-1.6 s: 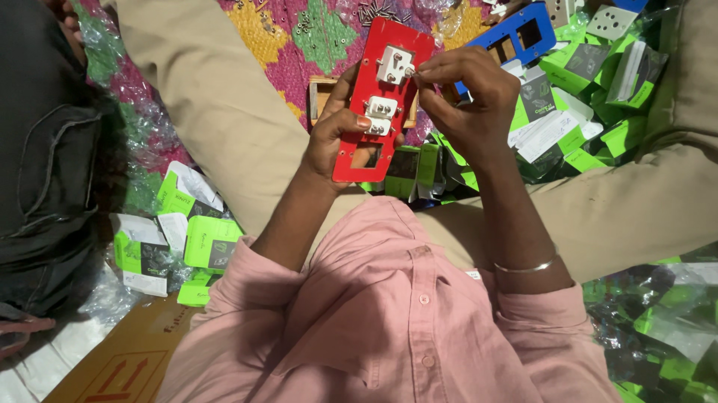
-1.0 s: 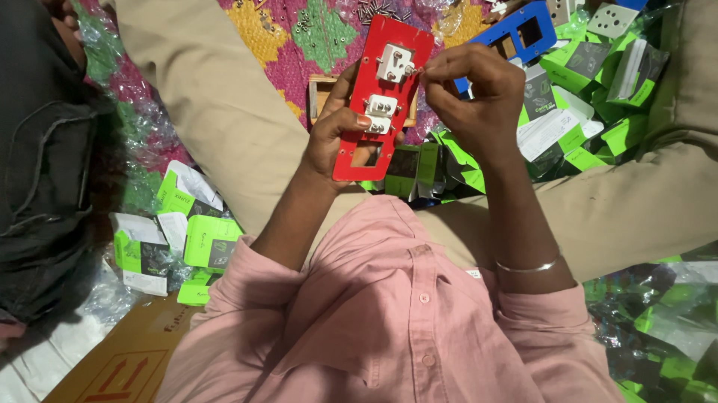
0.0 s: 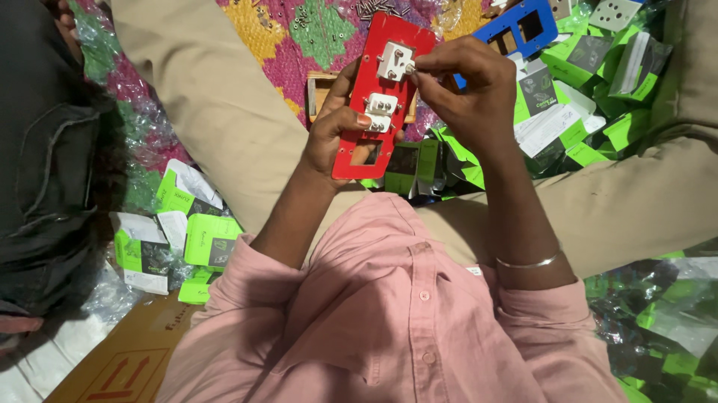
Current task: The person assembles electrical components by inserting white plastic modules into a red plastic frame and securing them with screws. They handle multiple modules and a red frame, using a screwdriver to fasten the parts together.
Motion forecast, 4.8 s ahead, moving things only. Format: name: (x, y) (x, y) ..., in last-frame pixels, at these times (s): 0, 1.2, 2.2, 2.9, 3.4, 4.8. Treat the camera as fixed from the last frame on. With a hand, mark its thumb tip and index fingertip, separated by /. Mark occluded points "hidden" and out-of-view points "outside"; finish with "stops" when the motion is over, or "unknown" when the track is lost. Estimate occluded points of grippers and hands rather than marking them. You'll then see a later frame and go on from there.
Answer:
red switchboard frame: (381, 97) (379, 96) (377, 93) (373, 92) (194, 54) (379, 95)
left hand: (361, 122)/(370, 57) (356, 121)/(365, 55) (353, 117)/(362, 52) (353, 117)/(360, 49) (182, 84)/(173, 33) (361, 116)/(370, 51)
right hand: (413, 77)/(419, 65) (410, 78)/(424, 64) (404, 84)/(417, 61) (395, 84)/(408, 77) (339, 45)/(344, 37) (420, 78)/(419, 51)

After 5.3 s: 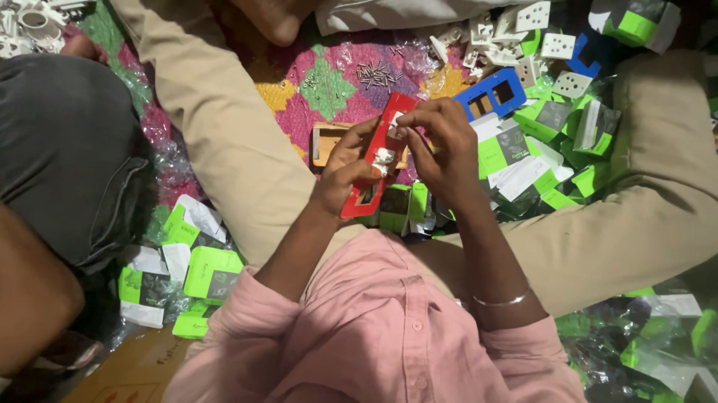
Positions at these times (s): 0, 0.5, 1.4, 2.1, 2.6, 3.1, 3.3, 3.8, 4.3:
red switchboard frame: (380, 154) (381, 155) (377, 153) (376, 155) (388, 182) (370, 100) (348, 87) (305, 87) (295, 87)
left hand: (374, 171)/(384, 121) (379, 172)/(388, 125) (380, 165)/(385, 119) (380, 161)/(386, 121) (379, 164)/(402, 152) (278, 131)/(375, 127) (344, 126)/(371, 115) (316, 112)/(325, 106) (303, 112)/(313, 105)
right hand: (402, 129)/(403, 118) (399, 137)/(403, 124) (396, 132)/(405, 123) (401, 135)/(413, 132) (422, 122)/(428, 137) (442, 104)/(433, 118) (403, 121)/(406, 140) (419, 130)/(405, 120) (366, 109)/(360, 105)

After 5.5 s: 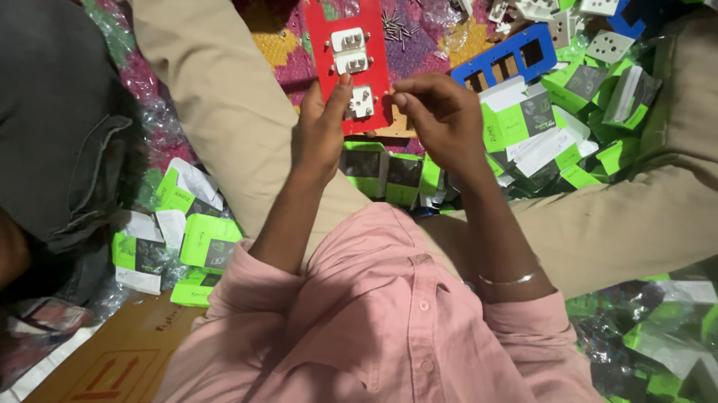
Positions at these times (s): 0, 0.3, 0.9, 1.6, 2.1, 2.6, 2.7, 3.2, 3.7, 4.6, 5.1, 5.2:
red switchboard frame: (349, 54) (353, 55) (353, 52) (347, 50) (348, 50) (348, 49) (348, 50) (349, 50) (389, 76) (320, 80) (321, 84) (325, 83)
left hand: (343, 75)/(354, 69) (347, 79)/(361, 73) (348, 77)/(359, 72) (342, 78)/(354, 71) (343, 75)/(354, 66) (344, 76)/(355, 68) (344, 79)/(353, 73) (343, 76)/(355, 66) (357, 107)/(374, 71) (301, 77)/(308, 61) (302, 84)/(303, 62) (303, 84)/(307, 65)
right hand: (399, 99)/(398, 86) (386, 102)/(388, 91) (381, 109)/(380, 96) (379, 121)/(383, 98) (378, 120)/(385, 106) (377, 118)/(387, 108) (381, 122)/(381, 97) (378, 118)/(380, 97) (491, 48)/(444, 65) (452, 10)/(458, 21) unknown

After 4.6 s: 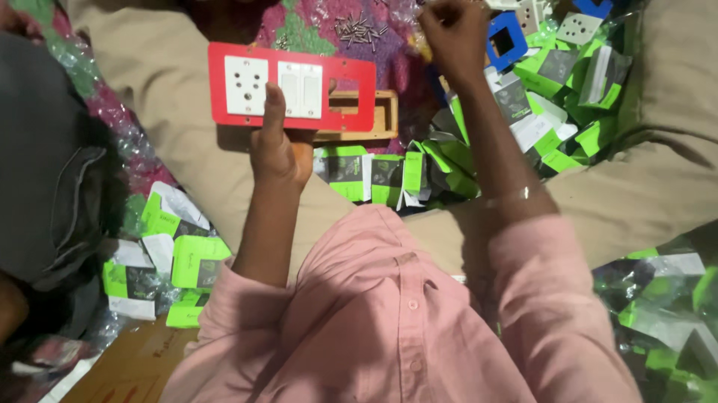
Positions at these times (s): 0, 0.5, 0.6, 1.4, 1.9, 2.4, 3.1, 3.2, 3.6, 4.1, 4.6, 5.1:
red switchboard frame: (292, 90) (293, 94) (297, 92) (313, 86) (319, 91) (324, 92) (334, 86) (343, 96) (368, 101) (373, 104) (364, 99) (367, 84)
white socket module: hidden hidden outside (433, 81) (375, 103) (377, 112) (437, 98) (418, 115) (376, 151) (372, 156) (368, 149) (377, 133)
left hand: (271, 89)/(279, 71) (273, 96)/(273, 73) (274, 95)/(278, 75) (291, 86)/(298, 70) (304, 99)/(313, 78) (332, 126)/(327, 105) (333, 118)/(332, 85) (337, 118)/(341, 83) (324, 98)/(364, 95) (371, 167)/(362, 88) (369, 155)/(356, 83) (375, 147)/(347, 75)

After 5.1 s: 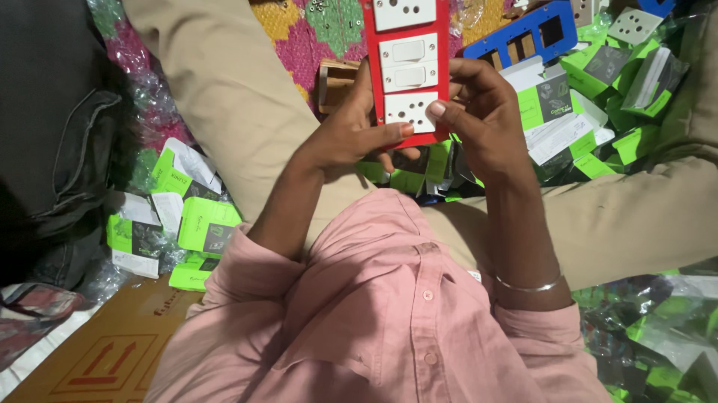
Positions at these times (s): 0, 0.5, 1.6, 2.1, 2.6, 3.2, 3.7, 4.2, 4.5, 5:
red switchboard frame: (408, 58) (433, 79) (432, 66) (428, 68) (425, 66) outside outside outside (336, 15) (416, 57)
white socket module: (411, 113) (392, 124) (377, 80) (373, 79) (371, 78) (206, 33) (217, 34) (232, 34) (292, 42) (381, 77)
left hand: (408, 128)/(386, 46) (386, 135)/(410, 75) (380, 77)/(378, 31) (377, 73)/(373, 32) (375, 75)/(373, 30) (201, 26)/outside (212, 28)/outside (233, 26)/outside (294, 36)/outside (383, 84)/(381, 39)
right hand: (433, 108)/(440, 70) (460, 78)/(462, 59) (468, 87)/(506, 24) (461, 88)/(490, 29) (459, 88)/(486, 33) (381, 18)/(383, 14) outside outside (447, 10)/outside (399, 80)/(396, 68)

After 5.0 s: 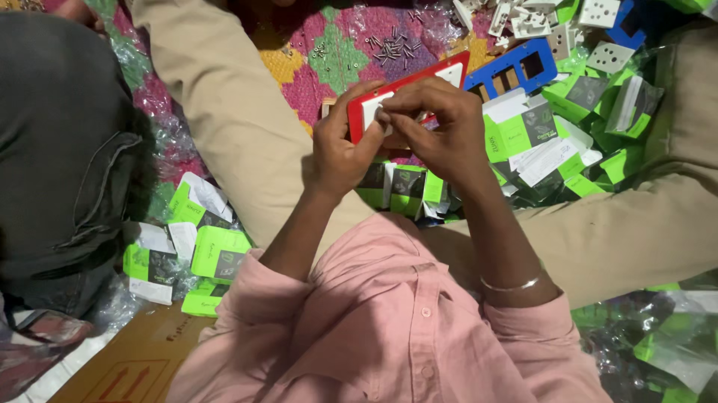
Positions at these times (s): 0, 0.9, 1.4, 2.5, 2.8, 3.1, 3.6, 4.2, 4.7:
red switchboard frame: (406, 95) (396, 93) (391, 91) (393, 96) (386, 105) (390, 113) (312, 48) (324, 46) (344, 55)
white socket module: (376, 113) (373, 110) (368, 108) (368, 112) (370, 111) (374, 117) (284, 79) (293, 79) (316, 83)
left hand: (378, 119)/(374, 81) (376, 117)/(371, 80) (372, 115)/(369, 77) (371, 118)/(372, 82) (375, 114)/(377, 80) (377, 119)/(380, 83) (282, 73)/(266, 47) (288, 73)/(275, 44) (316, 76)/(297, 47)
right hand: (391, 116)/(388, 106) (386, 114)/(384, 102) (384, 109)/(385, 102) (377, 112)/(381, 102) (376, 105)/(390, 91) (396, 96)/(410, 76) (421, 28)/(428, 27) (417, 12)/(428, 12) (357, 115)/(354, 104)

